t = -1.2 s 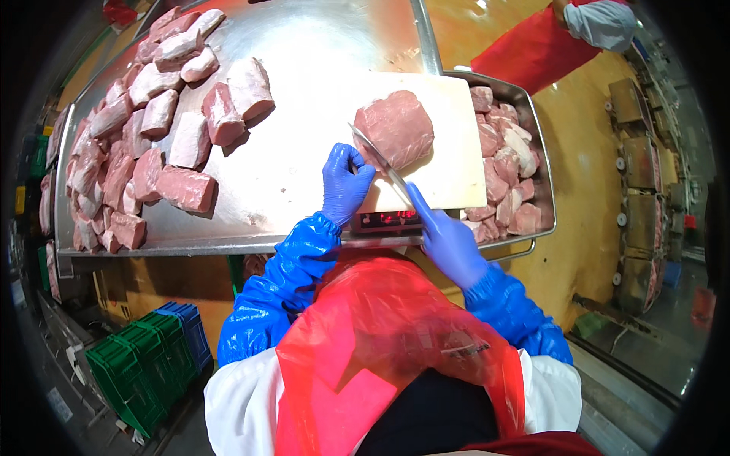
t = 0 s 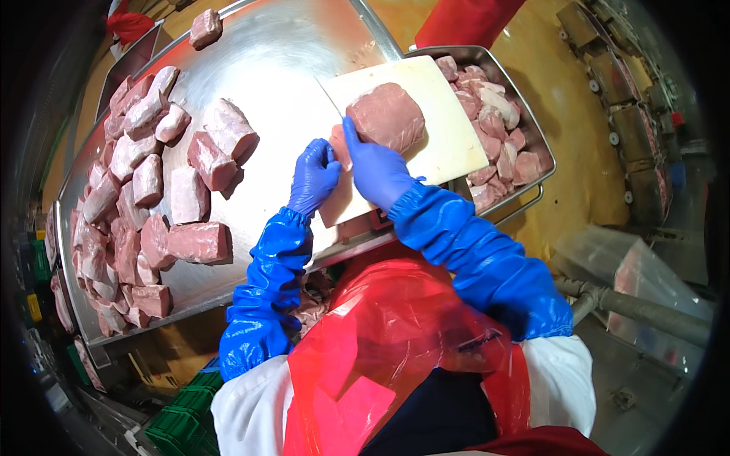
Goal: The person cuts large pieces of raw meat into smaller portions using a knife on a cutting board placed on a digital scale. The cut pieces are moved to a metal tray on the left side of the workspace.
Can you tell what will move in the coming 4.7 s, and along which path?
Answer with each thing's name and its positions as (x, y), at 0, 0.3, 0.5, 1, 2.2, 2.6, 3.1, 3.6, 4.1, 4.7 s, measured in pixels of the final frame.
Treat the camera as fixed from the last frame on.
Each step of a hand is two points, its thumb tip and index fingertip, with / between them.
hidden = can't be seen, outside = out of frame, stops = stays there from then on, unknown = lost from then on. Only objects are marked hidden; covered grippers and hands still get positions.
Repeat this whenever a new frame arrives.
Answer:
large black-handled knife: (340, 114) (404, 180) (437, 99) (407, 97) (411, 178) (394, 105) (477, 96) (368, 147) (417, 159) (490, 198)
large pink chunk of raw meat: (387, 117) (387, 117) (387, 117) (387, 134) (378, 135) (378, 135) (438, 99) (472, 63) stops
thin round slice of raw meat: (340, 146) (249, 179) (252, 293) hidden hidden hidden hidden hidden hidden hidden
left hand: (331, 162)/(326, 163) (252, 186)/(249, 188) (256, 309)/(254, 309) (344, 108)/(344, 99) (373, 182)/(368, 178) (303, 280)/(298, 278) (434, 118)/(417, 103) (392, 196)/(394, 203) (391, 236)/(447, 212) (521, 245)/(523, 238)
right hand: (368, 170)/(356, 122) (457, 233)/(432, 193) (464, 145)/(457, 110) (406, 126)/(406, 103) (474, 206)/(438, 179) (433, 149)/(428, 108) (464, 117)/(472, 107) (405, 159)/(396, 152) (439, 145)/(432, 138) (536, 248)/(544, 236)

